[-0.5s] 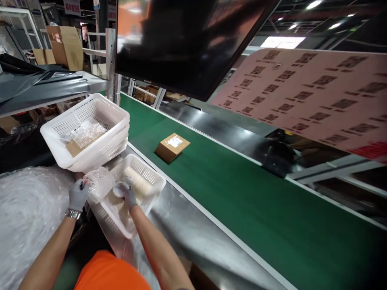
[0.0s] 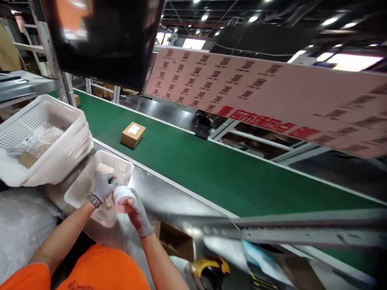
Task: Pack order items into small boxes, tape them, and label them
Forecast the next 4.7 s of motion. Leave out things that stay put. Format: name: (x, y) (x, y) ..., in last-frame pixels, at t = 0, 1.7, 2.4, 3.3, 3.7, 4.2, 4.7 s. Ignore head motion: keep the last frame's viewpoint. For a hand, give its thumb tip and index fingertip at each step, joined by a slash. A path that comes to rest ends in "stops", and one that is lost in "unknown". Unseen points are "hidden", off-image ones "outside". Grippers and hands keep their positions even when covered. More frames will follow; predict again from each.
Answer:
small white and pink round jar: (123, 198) (195, 265) (193, 264) (192, 270) (192, 248) (157, 237) (164, 240)
clear bubble wrap pouch: (120, 176) (180, 228) (185, 232) (201, 270) (195, 247) (155, 236) (161, 238)
left hand: (114, 181)/(115, 181) (189, 252)/(188, 258) (188, 246)/(187, 252) (189, 245)/(193, 248) (187, 238)/(189, 234) (135, 198)/(134, 193) unknown

